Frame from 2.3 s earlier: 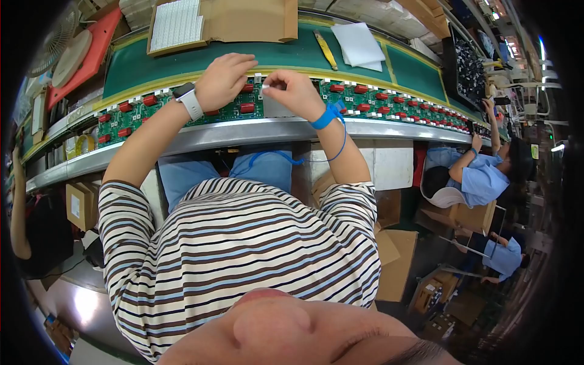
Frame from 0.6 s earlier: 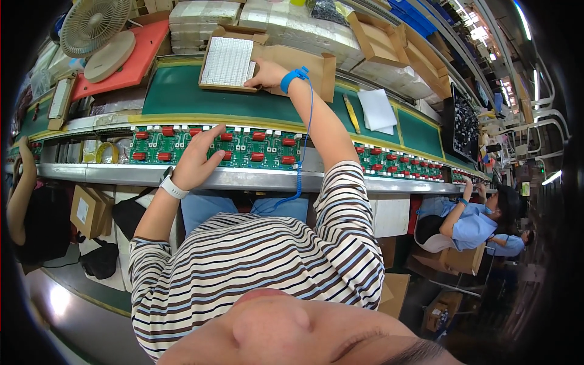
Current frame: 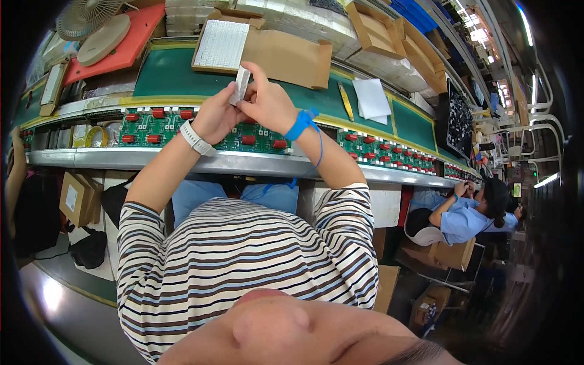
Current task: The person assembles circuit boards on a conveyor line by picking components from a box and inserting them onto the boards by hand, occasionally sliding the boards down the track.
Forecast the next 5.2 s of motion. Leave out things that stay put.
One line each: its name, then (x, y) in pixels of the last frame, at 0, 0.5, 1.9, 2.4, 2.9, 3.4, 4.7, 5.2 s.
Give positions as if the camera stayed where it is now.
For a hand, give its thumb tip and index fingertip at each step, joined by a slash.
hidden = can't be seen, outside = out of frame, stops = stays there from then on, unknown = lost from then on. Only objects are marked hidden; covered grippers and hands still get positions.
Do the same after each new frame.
bunch of small white connectors: (240, 86) (255, 121) (249, 128) (229, 126) (230, 135) (233, 137) (194, 121) (196, 130)
left hand: (233, 83)/(253, 83) (250, 115)/(251, 120) (249, 125)/(251, 125) (237, 133)/(238, 129) (229, 138)/(232, 134) (231, 138)/(234, 135) (201, 122)/(207, 119) (200, 132)/(205, 121)
right hand: (239, 108)/(246, 68) (254, 127)/(250, 110) (250, 135)/(248, 123) (266, 143)/(265, 137) (267, 144)/(266, 140) (265, 130)/(259, 127) (228, 139)/(228, 134) (228, 145)/(230, 137)

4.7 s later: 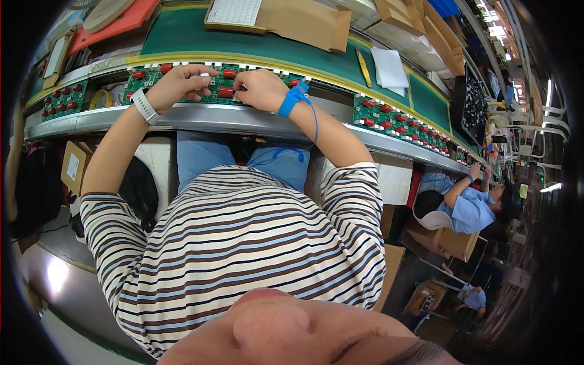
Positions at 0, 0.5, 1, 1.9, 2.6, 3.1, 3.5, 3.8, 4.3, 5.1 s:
bunch of small white connectors: (203, 77) (204, 86) (210, 93) (164, 82) (179, 90) (151, 78) (156, 78) (160, 78) hidden hidden
left hand: (210, 77)/(217, 75) (208, 89)/(214, 78) (211, 97)/(212, 92) (172, 81)/(176, 78) (183, 91)/(191, 75) (153, 79)/(159, 75) (159, 85)/(167, 67) (166, 85)/(168, 69) (149, 80)/(148, 62) (137, 87)/(127, 74)
right hand: (238, 97)/(239, 92) (238, 102)/(240, 95) (238, 78)/(232, 76) (207, 93)/(208, 89) (192, 93)/(195, 84) (186, 89)/(186, 87) (188, 92)/(189, 91) (186, 99)/(184, 88) (172, 83)/(176, 81) (177, 95)/(180, 92)

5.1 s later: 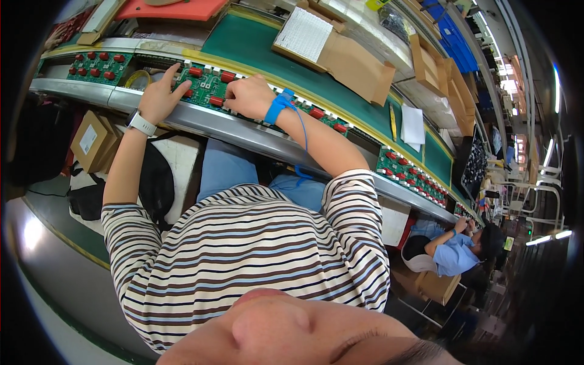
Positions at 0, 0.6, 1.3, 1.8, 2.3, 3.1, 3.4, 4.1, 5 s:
green circuit board panel with red capacitors: (265, 100) (280, 110) (321, 127) (340, 134) (329, 131) stops
bunch of small white connectors: hidden hidden (322, 33) (320, 32) (297, 52) (256, 98) (244, 93) (250, 103) (252, 110)
left hand: (187, 82)/(178, 64) (203, 93)/(194, 73) (246, 112)/(240, 87) (269, 128)/(271, 100) (278, 62)/(286, 57) (264, 88)/(267, 88) (250, 80)/(256, 81) (258, 111)/(259, 106) (257, 120)/(262, 110)
right hand: (228, 105)/(231, 103) (287, 39)/(294, 31) (313, 35)/(323, 22) (315, 36)/(321, 23) (295, 64)/(299, 36) (291, 119)/(288, 106) (285, 150)/(287, 135) (294, 124)/(290, 115) (283, 125)/(284, 119)

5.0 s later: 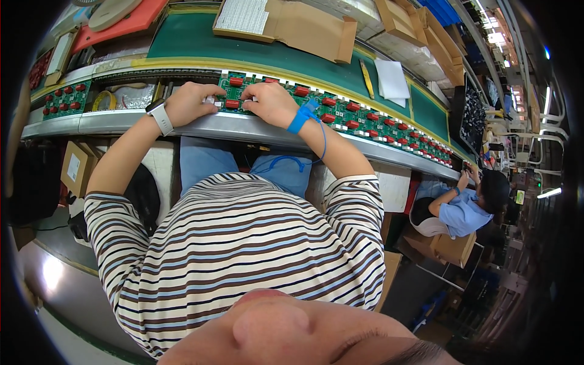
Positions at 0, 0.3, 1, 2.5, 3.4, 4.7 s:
green circuit board panel with red capacitors: (294, 100) (294, 100) (294, 100) (294, 100) (297, 105) (318, 109)
green circuit board panel with red capacitors: (66, 100) (66, 100) (66, 101) (146, 87) (173, 88) (221, 92)
bunch of small white connectors: (209, 99) (197, 93) hidden hidden hidden (234, 73)
left hand: (216, 108)/(219, 97) (207, 102)/(207, 97) (63, 99)/(64, 97) (114, 102)/(114, 103) (143, 101)/(141, 102) (246, 67)/(247, 70)
right hand: (243, 107)/(244, 100) (243, 105)/(246, 101) (269, 91)/(260, 82) (255, 109)/(255, 103) (254, 108)/(256, 101) (263, 80)/(266, 78)

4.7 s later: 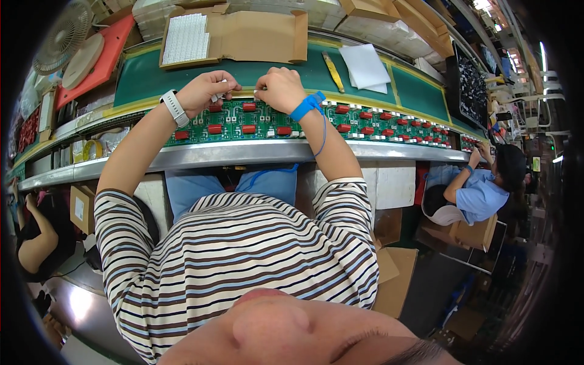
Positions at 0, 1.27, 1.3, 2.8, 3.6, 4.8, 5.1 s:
bunch of small white connectors: (220, 92) (233, 95) (233, 95) (213, 87) (215, 100) (227, 84) (241, 86)
left hand: (234, 81)/(236, 85) (241, 89)/(247, 83) (241, 89)/(248, 83) (213, 89)/(213, 86) (214, 102)/(216, 93) (233, 81)/(235, 80) (242, 81)/(248, 81)
right hand: (258, 93)/(260, 90) (264, 101)/(264, 92) (263, 100)/(263, 90) (254, 85)/(253, 80) (247, 92)/(246, 89) (252, 103)/(252, 97) (239, 92)/(242, 80)

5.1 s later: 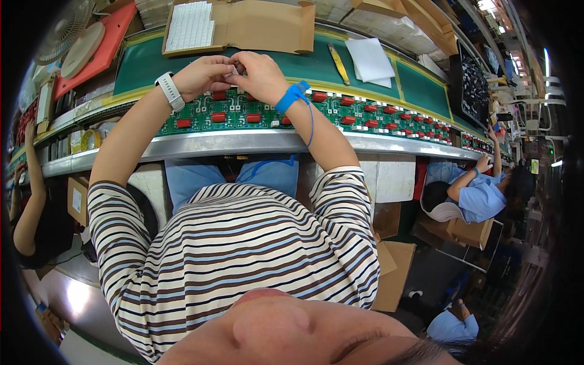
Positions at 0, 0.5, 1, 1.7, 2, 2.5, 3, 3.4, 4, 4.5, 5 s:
bunch of small white connectors: (232, 70) (230, 86) hidden hidden hidden hidden hidden hidden hidden hidden hidden
bunch of small white connectors: hidden hidden hidden hidden hidden (211, 27) (199, 27) (206, 22) (212, 84) (215, 99) (192, 99)
left hand: (232, 66)/(239, 66) (231, 83)/(226, 81) (230, 85)/(228, 81) (215, 85)/(217, 67) (152, 103)/(148, 83) (151, 126)/(140, 105) (152, 129)/(141, 103) (165, 83)/(165, 60) (208, 75)/(226, 77) (219, 89)/(220, 96) (200, 84)/(204, 86)
right hand: (229, 77)/(233, 65) (262, 97)/(262, 90) (267, 112)/(267, 108) (267, 118)/(267, 115) (266, 120)/(268, 114) (206, 29)/(216, 15) (191, 43)/(198, 24) (206, 33)/(214, 8) (210, 100)/(221, 60) (216, 98)/(211, 85) (239, 117)/(241, 111)

